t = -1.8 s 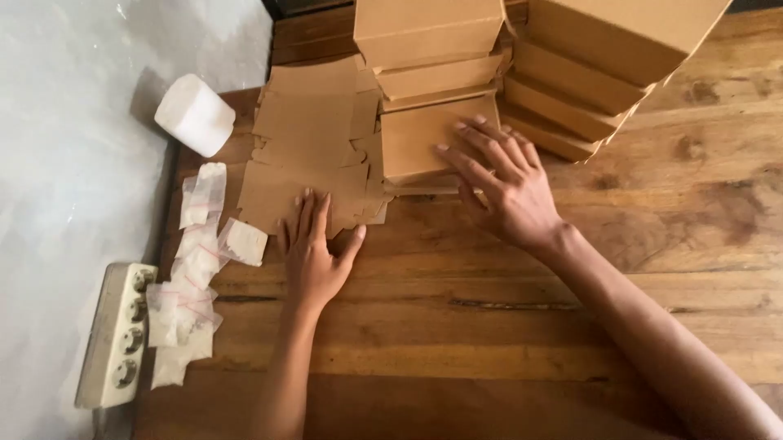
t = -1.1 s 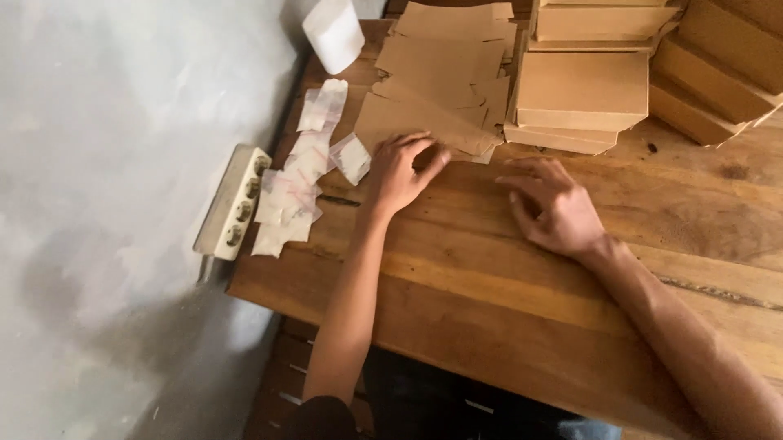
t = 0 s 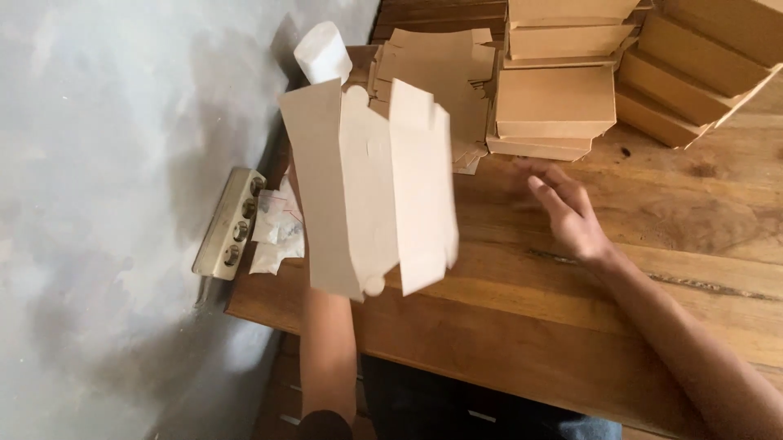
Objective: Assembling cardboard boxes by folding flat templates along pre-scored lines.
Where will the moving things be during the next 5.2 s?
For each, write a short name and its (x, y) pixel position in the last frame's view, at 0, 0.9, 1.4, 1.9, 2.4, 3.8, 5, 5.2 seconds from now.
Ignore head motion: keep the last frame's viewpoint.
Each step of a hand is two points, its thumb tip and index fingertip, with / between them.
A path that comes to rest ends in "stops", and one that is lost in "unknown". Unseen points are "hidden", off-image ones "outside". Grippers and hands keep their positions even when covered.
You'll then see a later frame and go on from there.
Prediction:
flat die-cut cardboard box template: (369, 189) (513, 286) (515, 271) (507, 272) (500, 274) stops
left hand: (290, 131)/(309, 133) (554, 309)/(559, 247) (552, 342)/(577, 247) (567, 313)/(578, 248) (564, 318)/(574, 258) (565, 319)/(567, 247) stops
right hand: (529, 183)/(509, 169) (614, 281)/(611, 252) (621, 330)/(601, 301) (586, 325)/(614, 286) (573, 337)/(631, 297) (578, 350)/(627, 309) (575, 343)/(615, 298) (572, 340)/(615, 298)

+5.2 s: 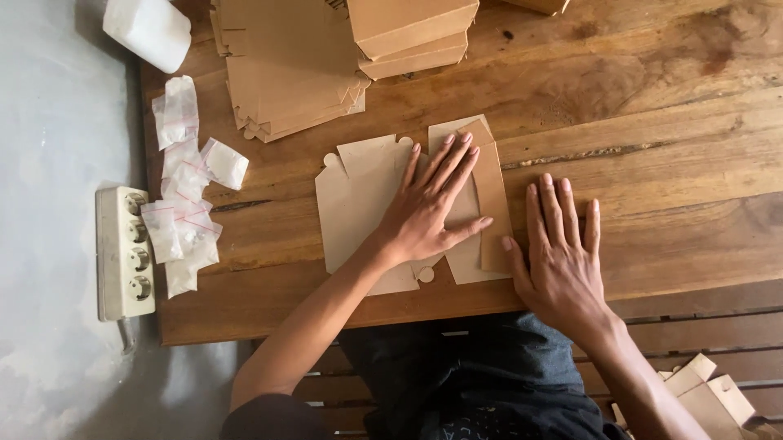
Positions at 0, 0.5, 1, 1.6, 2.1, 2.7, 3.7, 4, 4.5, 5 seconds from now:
right hand: (502, 244)/(531, 188) (486, 175)/(516, 116) (502, 200)/(528, 145) (498, 211)/(530, 155) (487, 149)/(520, 90) (505, 248)/(531, 194) (495, 190)/(517, 137) (502, 237)/(528, 183) (496, 200)/(520, 146) (493, 185)/(515, 130)

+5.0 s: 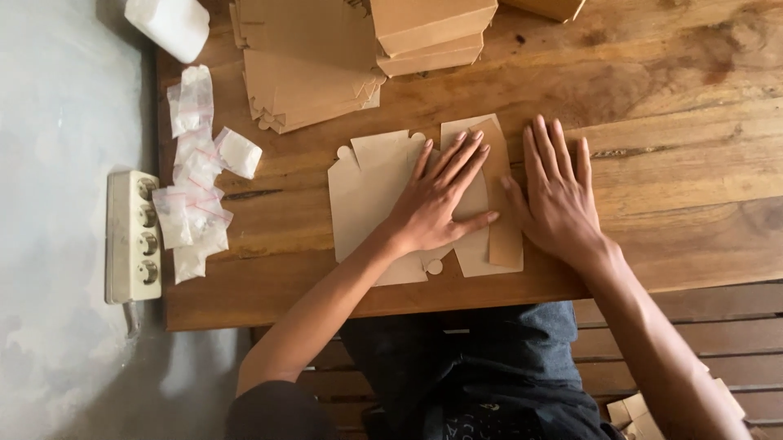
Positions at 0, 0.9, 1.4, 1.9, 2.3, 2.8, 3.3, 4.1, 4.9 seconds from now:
flat die-cut cardboard box template: (425, 202) (427, 203) (441, 199) (454, 163) (452, 209) (468, 206) (474, 188) (446, 192) (430, 195)
left hand: (497, 221)/(485, 148) (497, 221)/(485, 147) (447, 161)/(460, 123) (313, 109)/(313, 106) (422, 142)/(424, 105) (469, 211)/(475, 163) (446, 173)/(446, 138) (487, 234)/(497, 169) (501, 232)/(508, 169)
right hand: (503, 182)/(526, 129) (501, 182)/(528, 128) (541, 179)/(529, 166) (569, 164)/(571, 157) (556, 175)/(552, 162) (592, 194)/(545, 194) (564, 205)/(569, 252) (573, 226)/(557, 193) (520, 224)/(547, 168)

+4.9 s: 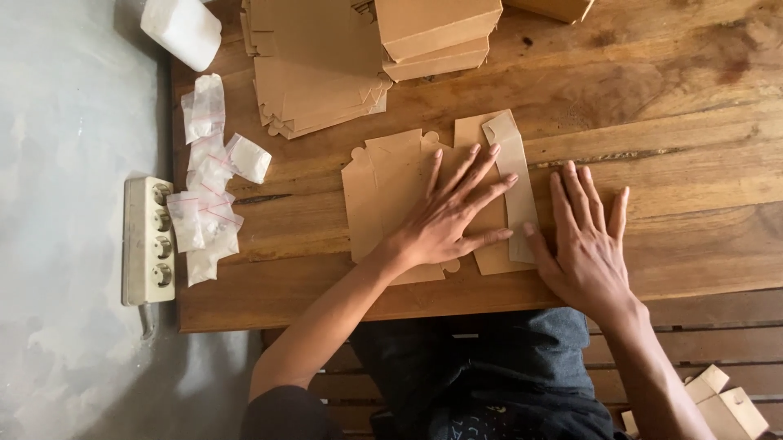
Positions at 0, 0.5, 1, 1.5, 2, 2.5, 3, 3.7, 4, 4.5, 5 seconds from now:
right hand: (527, 230)/(555, 173) (514, 146)/(546, 90) (522, 200)/(542, 151) (520, 196)/(538, 147) (513, 147)/(532, 99) (525, 232)/(540, 181) (512, 140)/(537, 86) (530, 237)/(547, 185) (524, 197)/(541, 149) (518, 164)/(536, 114) (528, 238)/(550, 187)

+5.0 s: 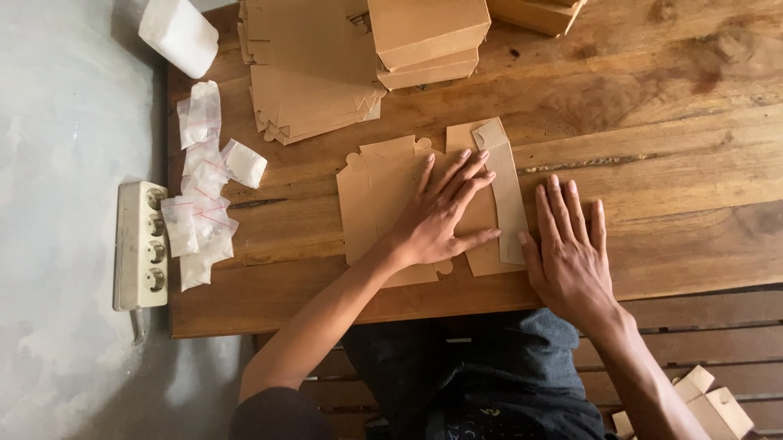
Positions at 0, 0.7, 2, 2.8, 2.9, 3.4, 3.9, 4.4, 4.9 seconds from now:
flat die-cut cardboard box template: (431, 205) (433, 204) (433, 203) (431, 206) (430, 205) (432, 204) (432, 202) (444, 216) (448, 235)
left hand: (498, 236)/(493, 177) (499, 236)/(493, 178) (498, 237)/(492, 175) (496, 236)/(492, 174) (497, 235)/(490, 173) (499, 237)/(490, 178) (480, 199)/(468, 151) (367, 157)/(460, 166) (344, 121)/(358, 82)
right hand: (519, 239)/(539, 190) (509, 138)/(531, 92) (488, 127)/(556, 74) (518, 241)/(560, 181) (512, 232)/(557, 173) (496, 148)/(544, 93) (532, 196)/(522, 177) (575, 174)/(578, 177) (541, 200)/(540, 187)

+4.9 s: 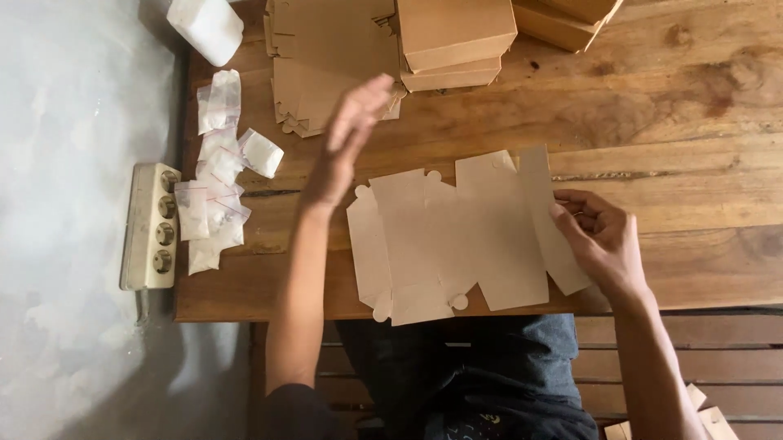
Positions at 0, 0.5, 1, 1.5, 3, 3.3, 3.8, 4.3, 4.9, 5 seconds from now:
flat die-cut cardboard box template: (459, 238) (443, 240) (456, 238) (464, 237) (473, 205) (464, 200) stops
left hand: (373, 119)/(386, 82) (490, 271)/(499, 188) (498, 276)/(512, 193) (497, 278)/(517, 198) (518, 284)/(522, 249) (492, 295)/(493, 251) (509, 308)/(500, 286) (502, 301)/(499, 283) stops
right hand: (553, 209)/(552, 197) (526, 235)/(519, 216) (571, 223)/(570, 185) (553, 237)/(542, 210) (536, 299)/(546, 277) (510, 304)/(511, 285) (502, 266)/(521, 231) (512, 288)/(533, 246) (503, 255)/(535, 206) (505, 275)/(537, 227)

